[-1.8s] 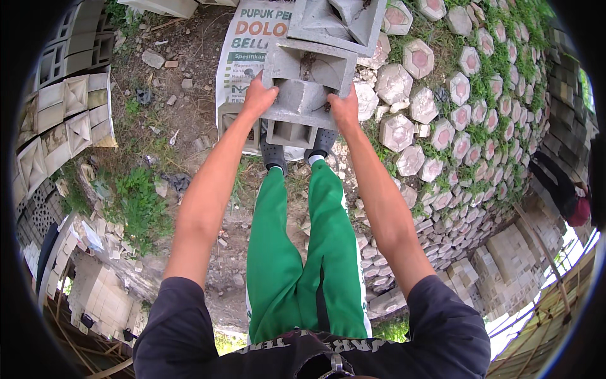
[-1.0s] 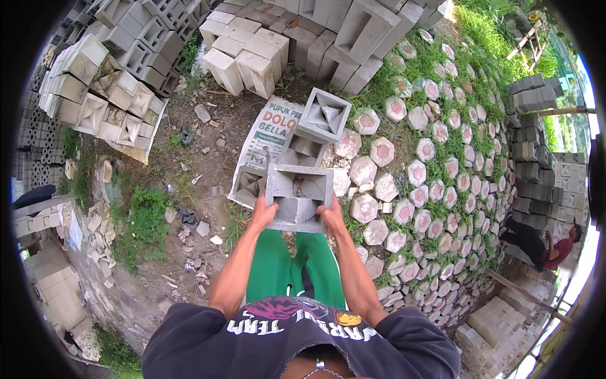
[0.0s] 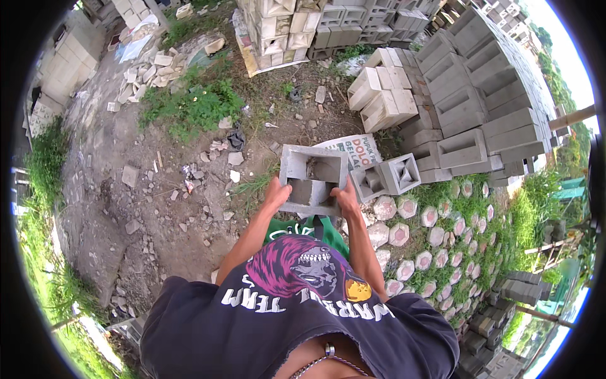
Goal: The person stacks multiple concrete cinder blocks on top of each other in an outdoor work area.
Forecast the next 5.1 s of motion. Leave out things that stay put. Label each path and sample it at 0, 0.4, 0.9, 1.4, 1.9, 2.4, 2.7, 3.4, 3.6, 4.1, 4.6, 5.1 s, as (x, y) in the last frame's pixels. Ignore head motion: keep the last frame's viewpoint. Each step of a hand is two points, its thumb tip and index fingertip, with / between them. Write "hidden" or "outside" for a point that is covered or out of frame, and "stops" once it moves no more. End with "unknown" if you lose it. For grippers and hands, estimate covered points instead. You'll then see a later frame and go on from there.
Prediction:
gray square concrete breeze block: (312, 180) (224, 203) (190, 249) (169, 250) (153, 262) (142, 296) (143, 306) (138, 328) (142, 334) (156, 356) (162, 364) (162, 364)
left hand: (285, 189)/(286, 176) (214, 224)/(210, 214) (199, 272)/(190, 268) (182, 268)/(175, 269) (166, 276)/(163, 278) (152, 308)/(150, 309) (155, 316)/(153, 318) (147, 334)/(149, 337) (151, 340)/(153, 343) (166, 363)/(170, 365) (171, 371)/(174, 371) (170, 371)/(173, 372)
right hand: (330, 194)/(334, 172) (245, 199)/(239, 178) (195, 233)/(181, 224) (167, 232)/(158, 231) (148, 247)/(143, 247) (138, 283)/(134, 283) (136, 296)/(134, 296) (130, 320)/(129, 321) (133, 326)/(132, 326) (149, 351)/(146, 348) (154, 359)/(152, 356) (154, 359)/(152, 355)

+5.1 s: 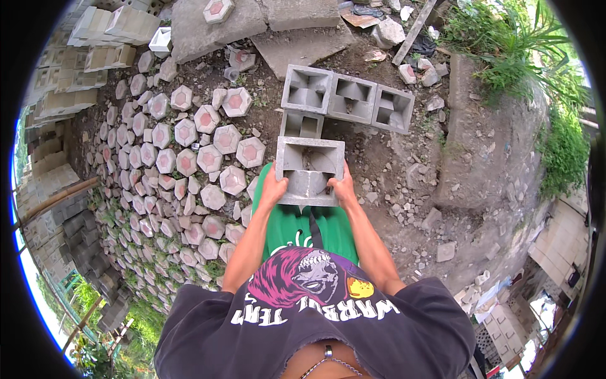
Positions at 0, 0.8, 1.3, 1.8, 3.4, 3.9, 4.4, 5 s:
gray square concrete breeze block: (310, 171) (301, 144) (301, 140) (301, 145) (301, 139) stops
left hand: (284, 181)/(279, 160) (282, 150)/(280, 137) (284, 144)/(280, 133) (276, 140)/(284, 146) (282, 114)/(290, 116) (280, 113)/(289, 115) (280, 112)/(289, 116) (276, 122)/(277, 126)
right hand: (330, 185)/(340, 159) (316, 156)/(328, 138) (316, 149)/(327, 133) (324, 151)/(313, 153) (327, 123)/(318, 124) (324, 122)/(314, 124) (327, 124)/(319, 124) (322, 139)/(321, 142)

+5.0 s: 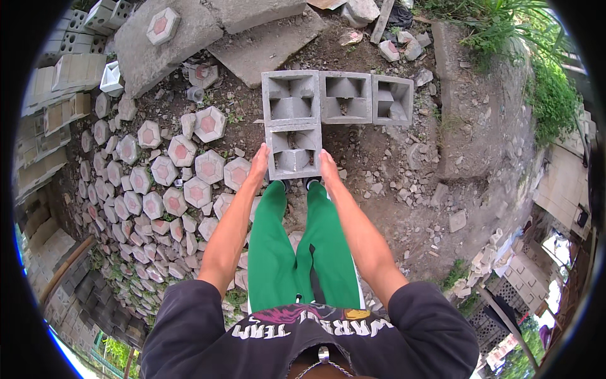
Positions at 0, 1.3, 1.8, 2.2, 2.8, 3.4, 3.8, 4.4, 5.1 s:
left hand: (261, 144)/(262, 146) (440, 261)/(437, 253) (434, 305)/(432, 299) (422, 319)/(420, 314) (416, 332)/(415, 329) (379, 358)/(376, 358) (361, 369)/(359, 368) outside (330, 371)/(329, 369)
right hand: (320, 150)/(317, 150) (434, 269)/(438, 256) (415, 314)/(416, 309) (403, 328)/(400, 326) (400, 341)/(393, 341) (369, 364)/(362, 363) (352, 371)/(346, 369) outside (315, 374)/(311, 371)

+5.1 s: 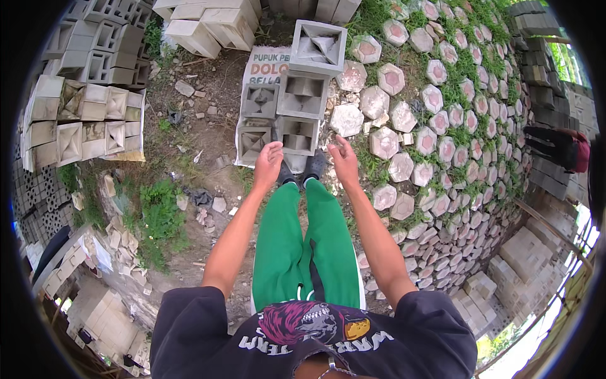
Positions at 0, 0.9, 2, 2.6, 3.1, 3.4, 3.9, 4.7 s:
darker gray square concrete breeze block: (304, 95) (305, 98) (298, 152) (271, 177) (250, 211) (247, 255) (248, 306) (254, 331)
left hand: (282, 153)/(279, 142) (292, 93)/(288, 94) (277, 153)/(274, 147) (240, 184)/(236, 169) (230, 235)/(224, 223) (242, 277)/(242, 269) (257, 324)/(259, 319) (267, 341)/(274, 336)
right hand: (331, 148)/(336, 137) (320, 97)/(326, 92) (319, 150)/(333, 130) (299, 177)/(308, 148) (267, 201)/(263, 165) (249, 243)/(235, 216) (238, 302)/(225, 289) (241, 331)/(237, 327)

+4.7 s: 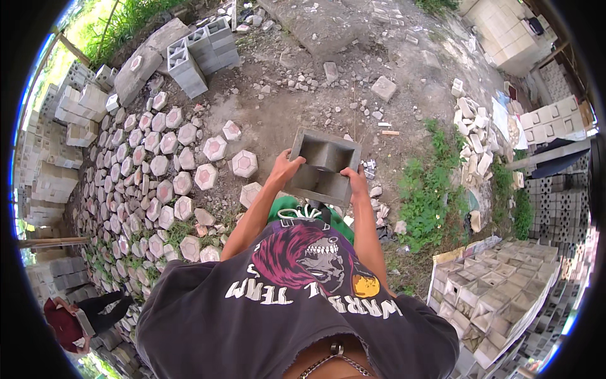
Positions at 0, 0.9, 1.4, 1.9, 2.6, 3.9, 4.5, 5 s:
darker gray square concrete breeze block: (323, 167) (279, 89) (243, 61) (224, 42) (211, 47) (221, 79) stops
left hand: (303, 162)/(293, 152) (262, 85)/(254, 87) (227, 63)/(219, 71) (212, 44)/(205, 52) (200, 49)/(196, 55) (211, 80)/(212, 82) (210, 85)/(213, 91) (217, 89)/(211, 98)
right hand: (343, 172)/(349, 160) (297, 85)/(307, 81) (254, 53)/(260, 51) (233, 34)/(237, 34) (220, 39)/(227, 40) (228, 75)/(230, 74) stops

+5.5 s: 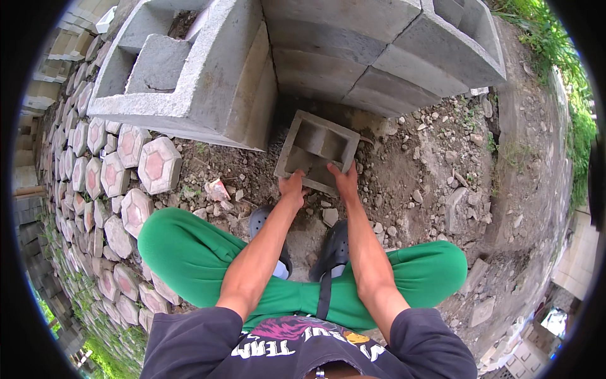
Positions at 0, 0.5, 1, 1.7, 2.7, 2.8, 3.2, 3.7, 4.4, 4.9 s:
darker gray square concrete breeze block: (317, 152) (314, 137) (312, 135) (310, 126) (307, 124) stops
left hand: (304, 172)/(296, 168) (298, 157)/(291, 157) (293, 154)/(279, 151) (295, 149)/(283, 146) (296, 150)/(281, 144) (296, 150)/(281, 145) (296, 151)/(281, 145) (294, 151)/(284, 143) (293, 147)/(289, 145) (277, 135)/(277, 140)
right hand: (330, 165)/(343, 153) (326, 147)/(339, 136) (328, 158)/(340, 151) (327, 144)/(341, 138) (320, 151)/(337, 137) (320, 151)/(337, 138) (322, 141)/(335, 132) (326, 137)/(338, 128) (324, 133)/(338, 124) (333, 136)/(334, 136)

